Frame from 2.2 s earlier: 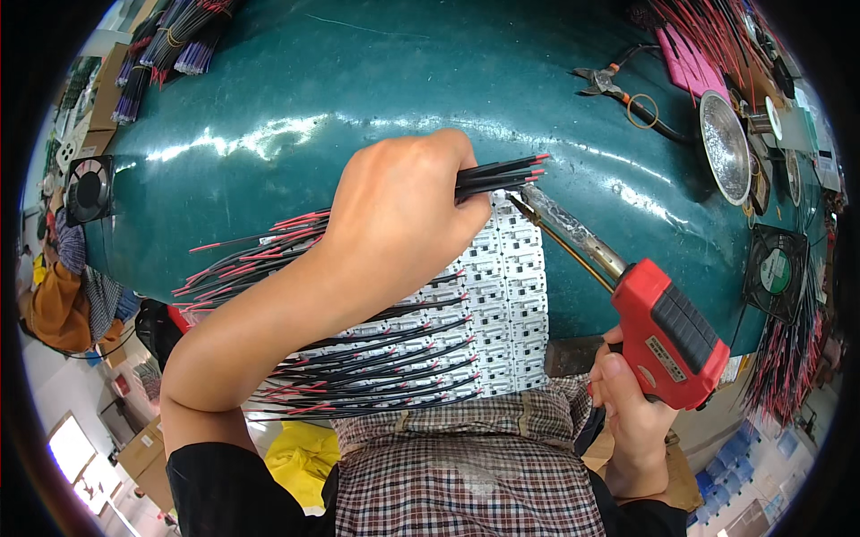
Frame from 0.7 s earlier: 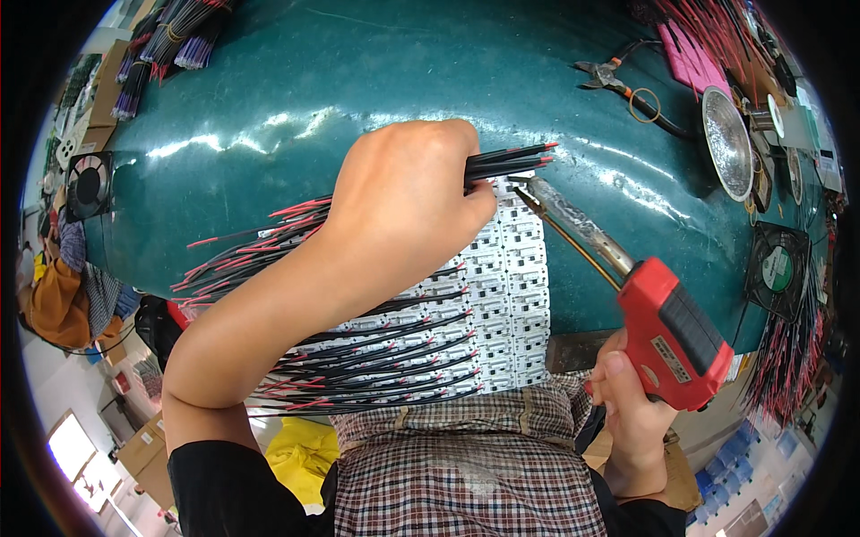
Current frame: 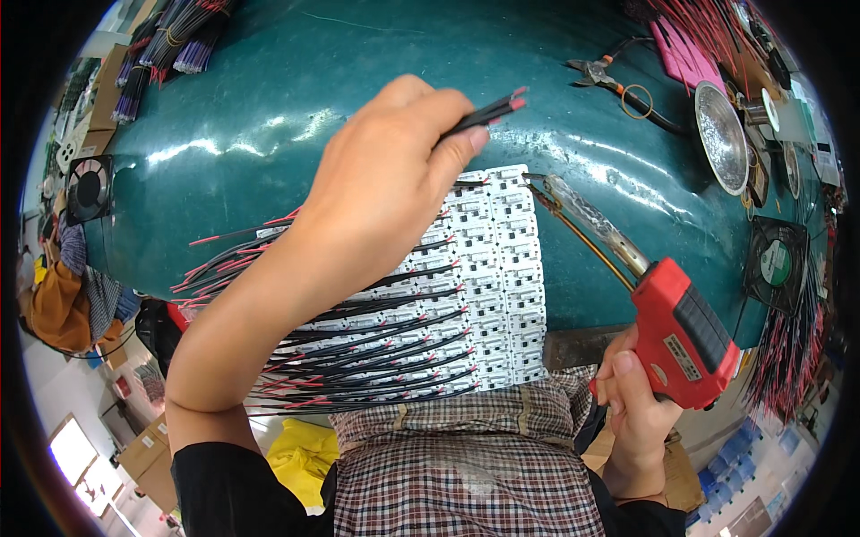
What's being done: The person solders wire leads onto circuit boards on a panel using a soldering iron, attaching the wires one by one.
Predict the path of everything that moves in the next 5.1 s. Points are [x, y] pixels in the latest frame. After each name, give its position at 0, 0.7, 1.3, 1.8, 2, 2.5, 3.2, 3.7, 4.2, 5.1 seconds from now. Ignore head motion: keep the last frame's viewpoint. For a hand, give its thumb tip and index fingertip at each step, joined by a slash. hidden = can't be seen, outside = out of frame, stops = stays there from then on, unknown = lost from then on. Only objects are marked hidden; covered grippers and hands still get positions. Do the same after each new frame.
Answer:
red soldering gun: [665, 315] [653, 331] [638, 324] [645, 329] [641, 330] [648, 334] [661, 342] [639, 353] [630, 347] [630, 352]
bunch of black wire leads with red tips: [470, 121] [481, 192] [480, 186] [485, 185] [481, 175] [485, 175] [466, 126] [484, 207] stops
left hand: [476, 135]/[453, 122] [475, 205]/[460, 187] [480, 204]/[452, 192] [479, 204]/[455, 187] [479, 199]/[456, 189] [478, 200]/[452, 191] [464, 147]/[444, 144] [486, 223]/[458, 211] stops
right hand: [619, 350]/[625, 331] [602, 368]/[608, 346] [590, 363]/[596, 344] [595, 369]/[606, 340] [585, 377]/[595, 359] [599, 370]/[608, 346] [610, 375]/[615, 357] [592, 388]/[598, 364] [587, 378]/[589, 369] [584, 389]/[589, 380]

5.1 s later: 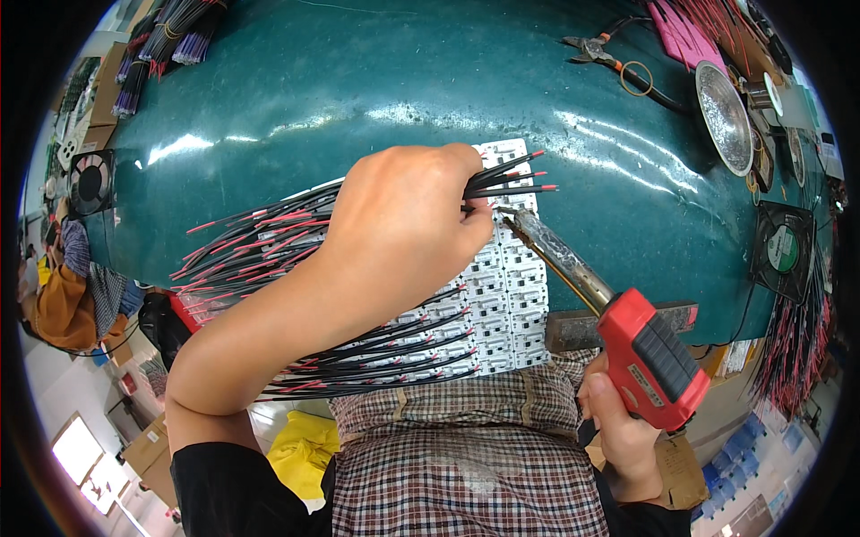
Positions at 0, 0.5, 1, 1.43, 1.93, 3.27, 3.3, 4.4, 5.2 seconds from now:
red soldering gun: [636, 340] [656, 343] [669, 354] [638, 356] [628, 351] [648, 355] [648, 356] [627, 374] [630, 366]
bunch of black wire leads with red tips: [485, 183] [487, 179] [472, 175] [481, 210] [483, 211] [483, 197] [482, 196] [475, 228] [482, 227]
left hand: [477, 200]/[454, 192] [487, 194]/[459, 185] [466, 188]/[464, 180] [474, 229]/[457, 218] [471, 228]/[453, 221] [478, 229]/[466, 211] [482, 229]/[469, 210] [480, 247]/[464, 241] [480, 248]/[461, 239]
right hand: [588, 378]/[593, 369] [604, 376]/[609, 366] [612, 387]/[620, 371] [588, 393]/[593, 371] [584, 383]/[587, 381] [595, 390]/[602, 378] [595, 390]/[602, 377] [576, 412]/[584, 384] [583, 397]/[585, 392]

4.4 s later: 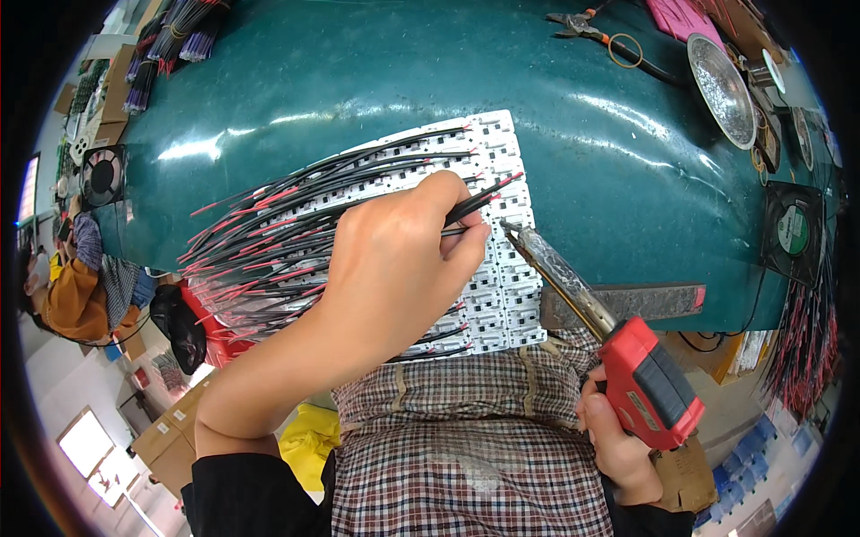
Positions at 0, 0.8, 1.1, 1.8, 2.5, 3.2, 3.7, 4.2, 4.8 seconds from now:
red soldering gun: [636, 364] [639, 355] [634, 357] [646, 358] [659, 367] [627, 371] [632, 373] [630, 373] [801, 414]
bunch of black wire leads with red tips: [470, 205] [478, 205] [476, 199] [481, 202] [472, 195] [471, 243] [473, 239] [477, 233] [468, 229]
left hand: [476, 225]/[459, 220] [477, 227]/[457, 218] [476, 230]/[463, 216] [468, 229]/[459, 222] [476, 217]/[467, 210] [476, 250]/[456, 257] [472, 249]/[461, 250] [472, 250]/[472, 236] [476, 241]/[467, 227]
right hand: [582, 404]/[590, 375] [589, 388]/[591, 382] [587, 391]/[590, 384] [594, 392]/[605, 379] [602, 401]/[611, 387] [571, 412]/[580, 392] [584, 408]/[589, 399] [574, 415]/[582, 393] [799, 386]/[810, 384]

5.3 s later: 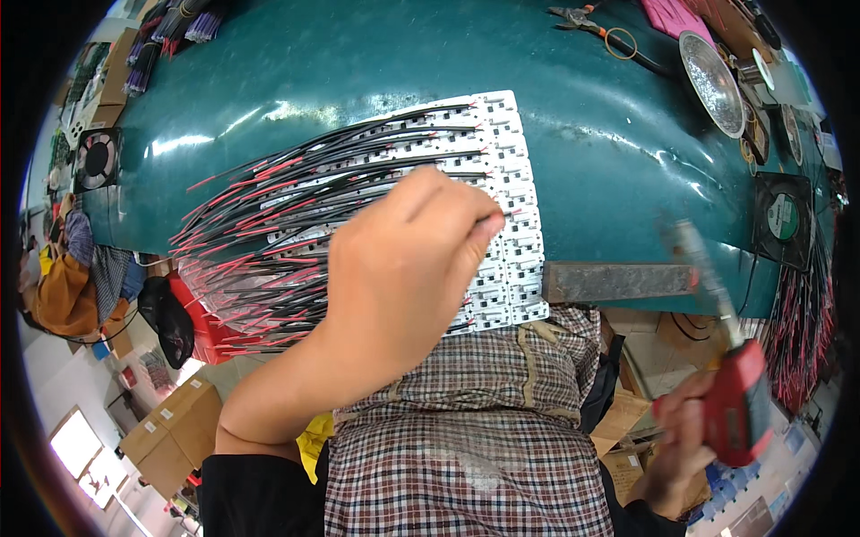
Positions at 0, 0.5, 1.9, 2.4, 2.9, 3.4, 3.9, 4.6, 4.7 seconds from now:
red soldering gun: [732, 383] [626, 374] [624, 373] [640, 375] [648, 387] [624, 381] [623, 380] [621, 381] [634, 385]
bunch of black wire leads with red tips: [500, 215] [480, 260] [486, 231] [479, 235] [505, 238] [489, 266] [491, 266] [496, 250] [502, 250]
left hand: [469, 220]/[465, 217] [480, 254]/[477, 250] [481, 241]/[477, 239] [489, 245]/[482, 230] [485, 244]/[482, 234] [488, 262]/[483, 264] [487, 264]/[483, 264] [481, 262]/[481, 258] [484, 258]/[485, 256]
right hand: [704, 399]/[714, 377] [570, 408]/[577, 389] [577, 401]/[585, 393] [587, 401]/[593, 391] [594, 411]/[600, 396] [569, 416]/[577, 396] stops

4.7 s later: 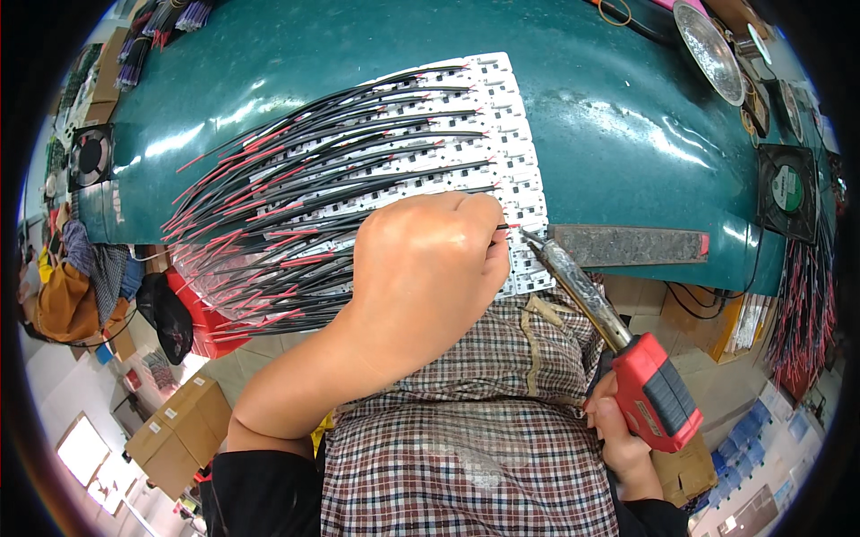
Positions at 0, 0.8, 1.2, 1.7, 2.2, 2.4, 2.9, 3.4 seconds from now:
red soldering gun: [646, 375] [649, 375] [642, 383] [627, 375] [630, 378] [628, 379] [629, 381] [681, 353]
bunch of black wire leads with red tips: [503, 227] [510, 243] hidden hidden hidden hidden hidden hidden
left hand: [483, 237]/[484, 233] [490, 243]/[490, 237] [494, 262]/[487, 262] [497, 260]/[487, 263] [494, 257]/[486, 266] [485, 257]/[484, 261] [487, 260]/[487, 266] [487, 270]/[479, 271]
right hand: [581, 409]/[589, 389] [598, 401]/[605, 394] [593, 409]/[597, 393] [574, 415]/[583, 392] [580, 413]/[588, 396] [578, 413]/[588, 395] [579, 415]/[588, 399] [642, 375]/[649, 362]

